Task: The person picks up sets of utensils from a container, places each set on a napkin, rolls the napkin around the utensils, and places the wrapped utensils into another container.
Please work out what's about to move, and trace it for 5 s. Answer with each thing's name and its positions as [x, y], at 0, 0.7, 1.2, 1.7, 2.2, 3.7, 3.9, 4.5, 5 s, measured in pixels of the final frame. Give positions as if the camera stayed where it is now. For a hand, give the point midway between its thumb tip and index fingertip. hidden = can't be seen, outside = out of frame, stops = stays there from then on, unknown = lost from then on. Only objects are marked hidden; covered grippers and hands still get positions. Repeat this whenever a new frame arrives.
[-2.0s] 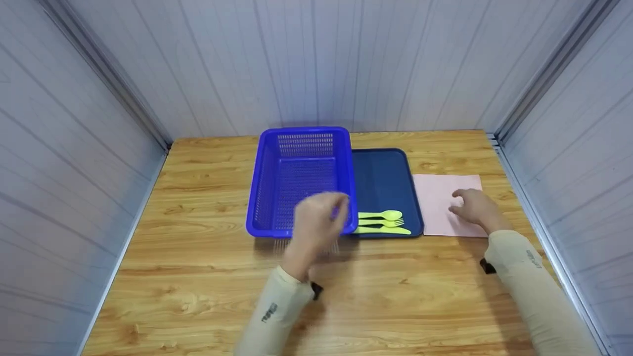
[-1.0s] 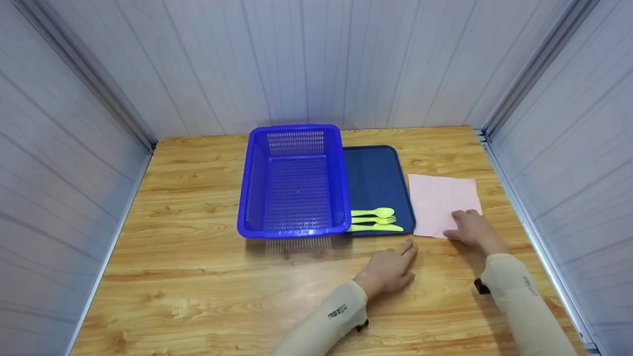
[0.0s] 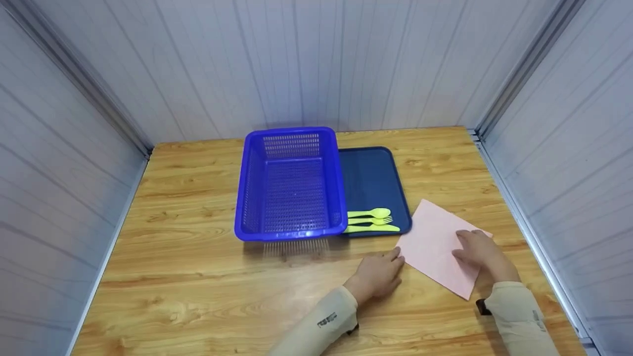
pink napkin: [444, 247] [424, 282] [392, 295] [351, 293] stops
yellow plastic spoon: [369, 213] [369, 213] [369, 213] [369, 213] [369, 213] [368, 209] [376, 206] [346, 262] [331, 264]
left hand: [400, 267] [373, 284] [346, 311] [311, 320] [308, 319] [321, 293] stops

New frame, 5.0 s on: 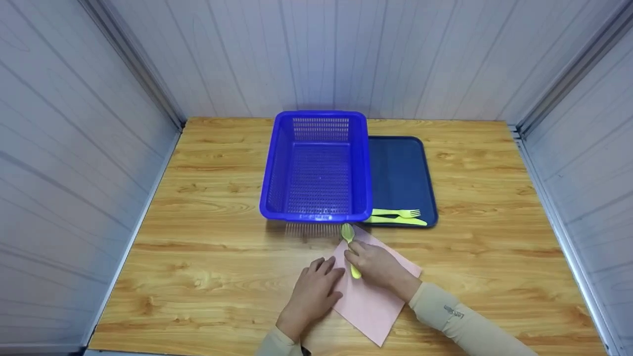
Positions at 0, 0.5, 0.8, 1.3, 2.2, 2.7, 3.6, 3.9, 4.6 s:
yellow plastic spoon: [351, 250] [350, 262] [350, 265] [347, 260] [347, 268] stops
yellow plastic fork: [395, 213] [395, 213] [395, 213] [395, 213] [395, 213] [396, 212] [385, 192] [385, 194] [393, 208]
right hand: [349, 254] [347, 266] [347, 268] [342, 267] [347, 265] [380, 209] [382, 195] [383, 199] [390, 215]

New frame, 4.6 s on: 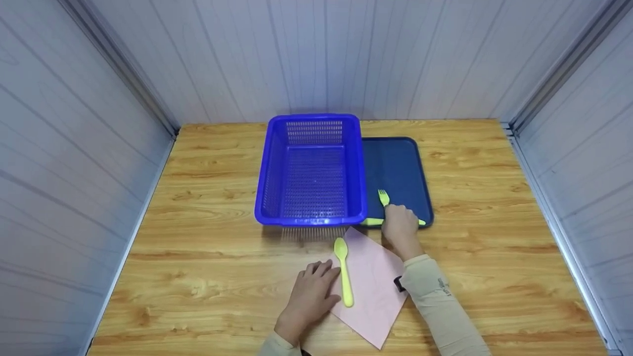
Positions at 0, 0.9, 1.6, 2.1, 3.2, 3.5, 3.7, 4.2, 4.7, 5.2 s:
yellow plastic fork: [388, 210] [385, 222] [358, 261] [355, 264] stops
right hand: [386, 216] [382, 230] [353, 265] [356, 265] [380, 215] [378, 221] [377, 225] [375, 224] [377, 224] [382, 230]

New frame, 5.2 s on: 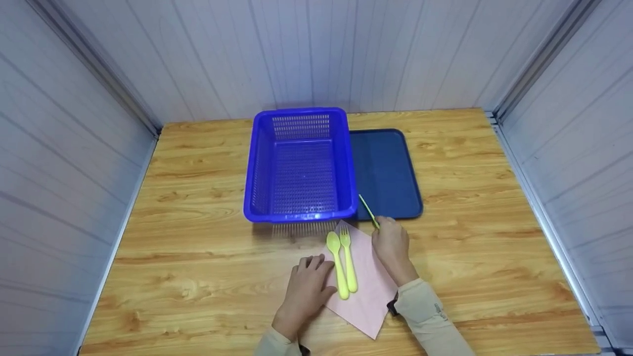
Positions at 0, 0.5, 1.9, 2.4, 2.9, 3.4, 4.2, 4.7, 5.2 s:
yellow plastic knife: [375, 222] [368, 239] [354, 256] [354, 252] [358, 248] [361, 255] [359, 243] stops
right hand: [373, 222] [364, 238] [357, 256] [347, 256] [348, 257] [352, 266] [366, 306] [358, 283] [356, 270]

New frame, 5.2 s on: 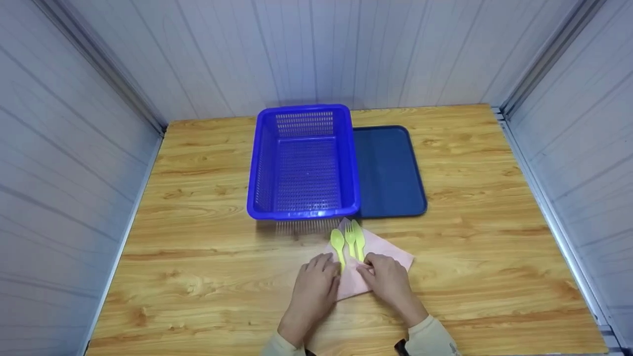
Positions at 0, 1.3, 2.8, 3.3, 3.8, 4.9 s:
pink napkin: [359, 267] [359, 265] [348, 264] [348, 262] stops
right hand: [359, 267] [394, 248] [369, 271] [359, 271] [352, 278] [349, 270]

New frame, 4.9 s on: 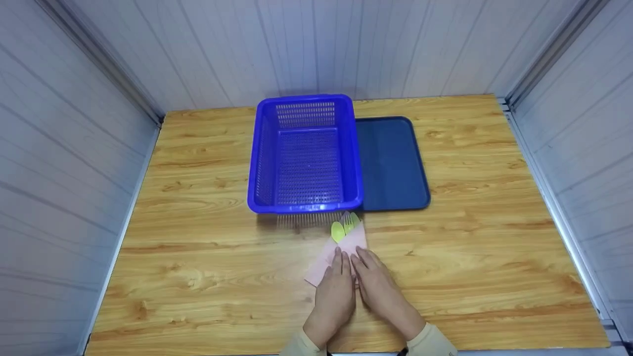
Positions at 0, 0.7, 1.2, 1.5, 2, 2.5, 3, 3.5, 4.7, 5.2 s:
left hand: [347, 265] [344, 262] [345, 267] [345, 266] [316, 267] [317, 274] [346, 262] [360, 259] stops
right hand: [351, 264] [351, 235] [347, 239] [340, 257] [341, 257] [341, 256] [345, 254] [359, 255] [364, 255] [365, 259]

